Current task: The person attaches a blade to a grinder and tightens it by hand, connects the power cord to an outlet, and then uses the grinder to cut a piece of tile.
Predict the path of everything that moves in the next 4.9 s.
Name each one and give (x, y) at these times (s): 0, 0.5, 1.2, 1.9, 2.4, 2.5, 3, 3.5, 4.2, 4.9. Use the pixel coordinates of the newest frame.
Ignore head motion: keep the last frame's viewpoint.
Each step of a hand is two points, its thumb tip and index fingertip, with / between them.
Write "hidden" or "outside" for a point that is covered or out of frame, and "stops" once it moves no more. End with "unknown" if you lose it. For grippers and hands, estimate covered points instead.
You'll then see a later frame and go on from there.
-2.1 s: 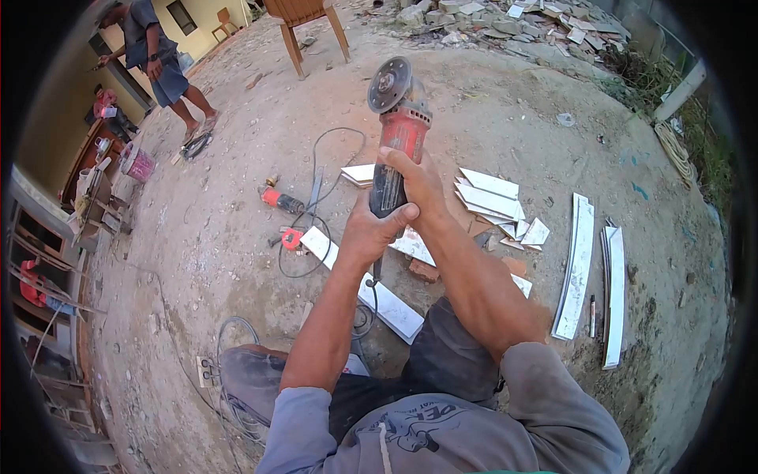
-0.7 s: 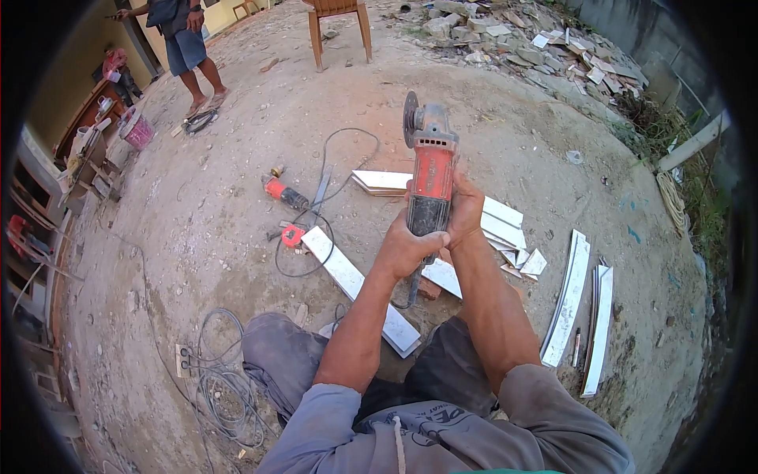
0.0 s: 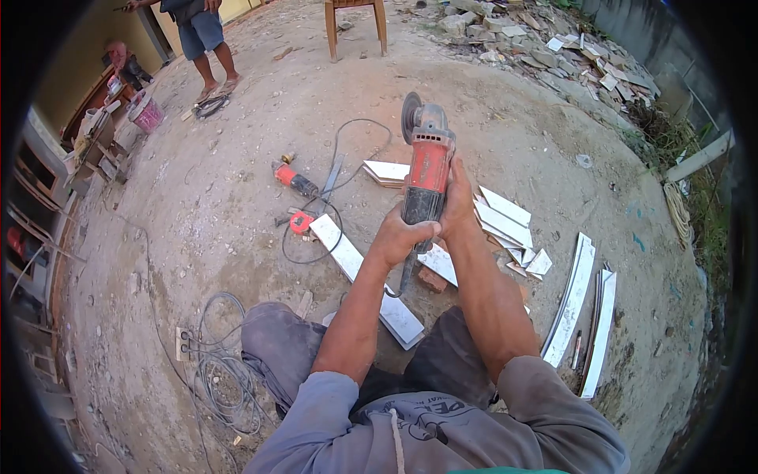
red and black angle grinder with cutting disc: (429, 171) (406, 164) (466, 174) (587, 162) (563, 219) (574, 225) (614, 254) (607, 255) (605, 269) (585, 268)
grinder's dark power cord with plug: (391, 293) (391, 293) (391, 293) (440, 263) (376, 254) (368, 265) (369, 310) (343, 322) (355, 320) (377, 332)
left hand: (437, 225)/(431, 209) (415, 228)/(422, 208) (440, 236)/(453, 241) (384, 301)/(374, 299) (267, 250)/(261, 246) (254, 256)/(249, 253) (219, 334)/(206, 326) (183, 346)/(176, 340) (166, 340)/(165, 332) (151, 346)/(147, 345)
right hand: (455, 156)/(419, 159) (427, 169)/(399, 174) (478, 184)/(443, 178) (580, 155)/(574, 157) (555, 213)/(553, 218) (565, 219)/(563, 223) (605, 245)/(604, 246) (604, 242)/(598, 246) (605, 260)/(598, 264) (572, 262)/(571, 266)

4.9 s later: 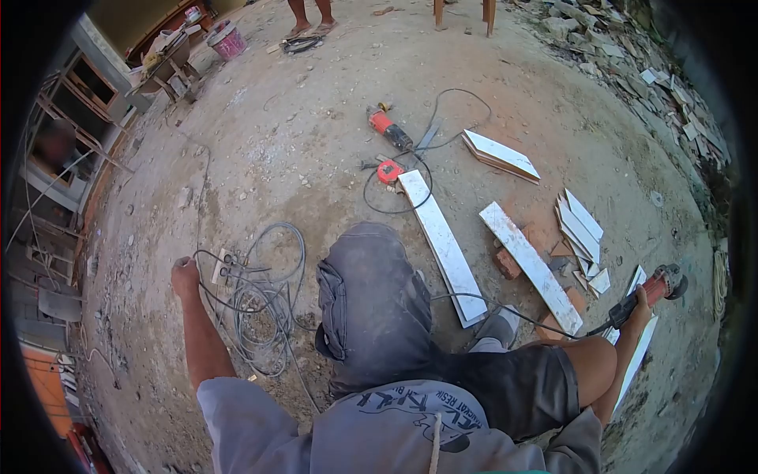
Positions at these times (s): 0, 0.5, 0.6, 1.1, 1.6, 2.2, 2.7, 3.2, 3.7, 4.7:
red and black angle grinder with cutting disc: (648, 295) (603, 254) (594, 252) (582, 254) (591, 254) (606, 258) (632, 238) (624, 191) (601, 184) (564, 156)
grinder's dark power cord with plug: (474, 296) (480, 330) stops
left hand: (190, 261)/(186, 259) (318, 240)/(310, 231) (339, 264)/(333, 256) (267, 258)/(253, 261) (415, 186)/(413, 183) (439, 188)/(428, 175) (494, 210)/(472, 183) (617, 285)/(608, 243) (591, 274)/(585, 225) (571, 236)/(559, 209)
right hand: (639, 286)/(636, 290) (589, 265)/(591, 268) (583, 263)/(587, 260) (571, 272)/(580, 261) (579, 275)/(590, 264) (591, 269)/(596, 264) (618, 247)/(618, 244) (630, 215)/(601, 200) (603, 185)/(589, 181) (577, 168)/(562, 150)

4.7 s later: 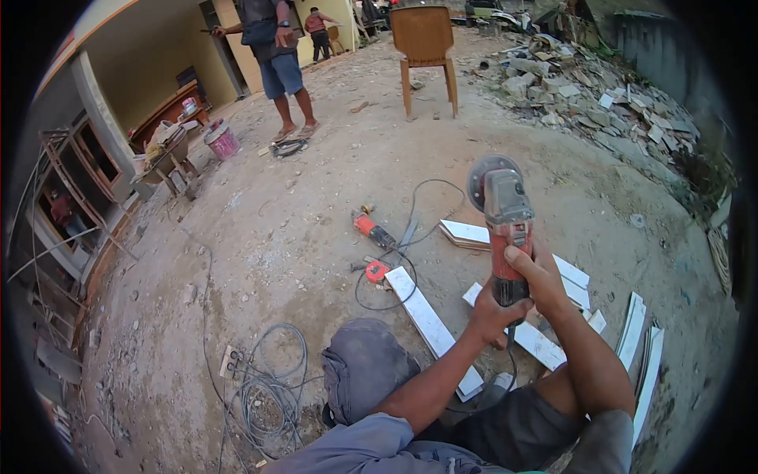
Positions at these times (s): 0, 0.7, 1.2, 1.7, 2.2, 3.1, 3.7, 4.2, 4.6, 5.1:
red and black angle grinder with cutting disc: (508, 237) (486, 240) (494, 226) (527, 205) (528, 236) (524, 233) stops
left hand: (529, 303)/(518, 281) (507, 292)/(495, 277) (520, 286)/(500, 266) (538, 257)/(535, 248) (541, 290)/(539, 278) (541, 287)/(534, 269) stops
right hand: (512, 249)/(505, 233) (521, 243)/(524, 226) (511, 223)/(490, 218) (550, 199)/(528, 191) (548, 233)/(531, 231) (545, 229)/(526, 231) (544, 228)/(526, 231) (543, 224)/(526, 227) (546, 225)/(521, 231) (544, 225)/(519, 234)

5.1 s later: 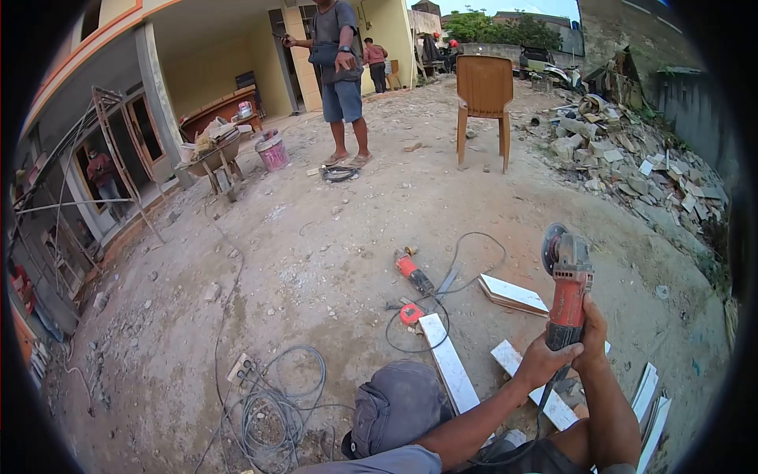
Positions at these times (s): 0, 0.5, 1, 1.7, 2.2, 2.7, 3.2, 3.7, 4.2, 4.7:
red and black angle grinder with cutting disc: (567, 297) (568, 299) (568, 301) (566, 299) (563, 303) (562, 303) (569, 303) (574, 307) (613, 322) (595, 350)
left hand: (579, 347)/(571, 338) (578, 348)/(571, 335) (578, 347)/(571, 334) (578, 347)/(570, 334) (576, 346)/(575, 338) (574, 346)/(575, 340) (578, 344)/(578, 342) (579, 343)/(578, 342) (594, 338)/(603, 353) (585, 380)/(575, 380)
right hand: (590, 293)/(566, 299) (592, 293)/(569, 299) (589, 292)/(567, 301) (589, 291)/(566, 298) (584, 294)/(565, 300) (581, 296)/(562, 302) (585, 293)/(566, 301) (588, 296)/(568, 307) (605, 340)/(584, 333) (585, 362)/(577, 357)

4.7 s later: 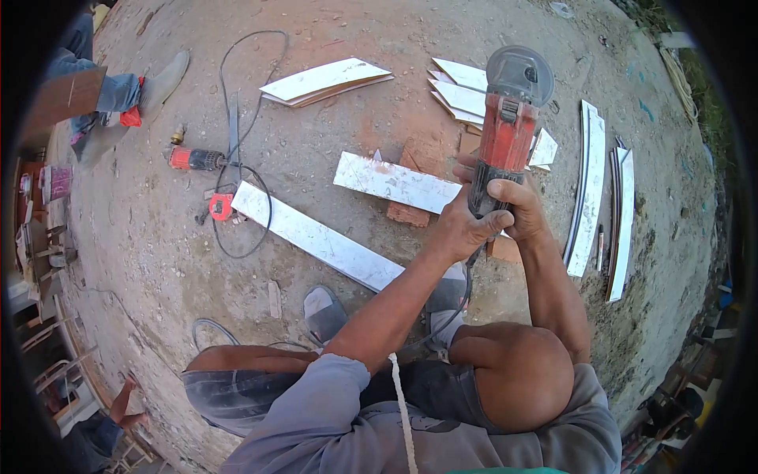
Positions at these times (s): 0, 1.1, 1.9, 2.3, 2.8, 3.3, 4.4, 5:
red and black angle grinder with cutting disc: (506, 140) (456, 214) (455, 213) (454, 213) (455, 213) (456, 214) (457, 217) (459, 219)
left hand: (510, 219)/(489, 188) (398, 190)/(388, 195) stops
right hand: (495, 183)/(473, 154) (465, 255)/(479, 230) (465, 255)/(478, 228) (466, 255)/(479, 228) (465, 255)/(477, 231) stops

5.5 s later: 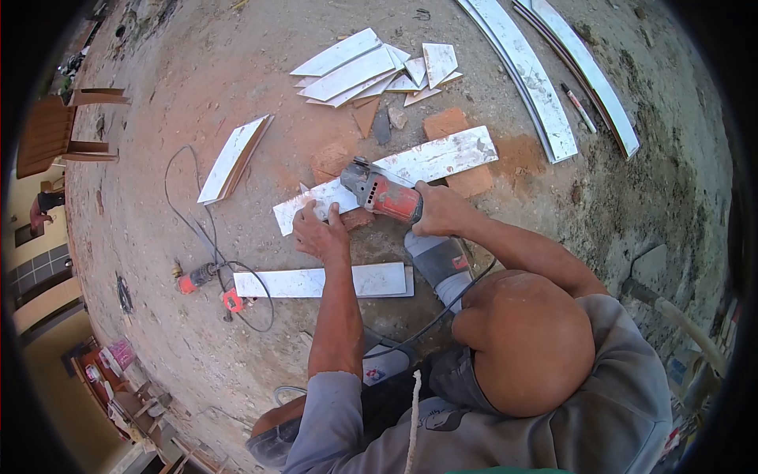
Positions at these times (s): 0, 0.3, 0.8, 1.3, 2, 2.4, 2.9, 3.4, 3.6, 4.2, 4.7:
red and black angle grinder with cutting disc: (390, 197) (390, 197) (388, 197) (387, 196) (392, 199) (391, 198) (398, 202) (398, 202) (397, 202) (401, 203) (404, 205)
left hand: (335, 207)/(311, 205) (352, 212)/(333, 194) (351, 211)/(337, 194) (352, 210)/(344, 190) stops
right hand: (421, 228)/(425, 197) (422, 229)/(426, 196) (421, 231)/(425, 197) (417, 231)/(423, 199) (422, 237)/(428, 201) (421, 234)/(427, 201) (427, 238)/(433, 204) (428, 238)/(435, 207) (428, 238)/(434, 206) (432, 240)/(439, 208) (435, 240)/(440, 208)

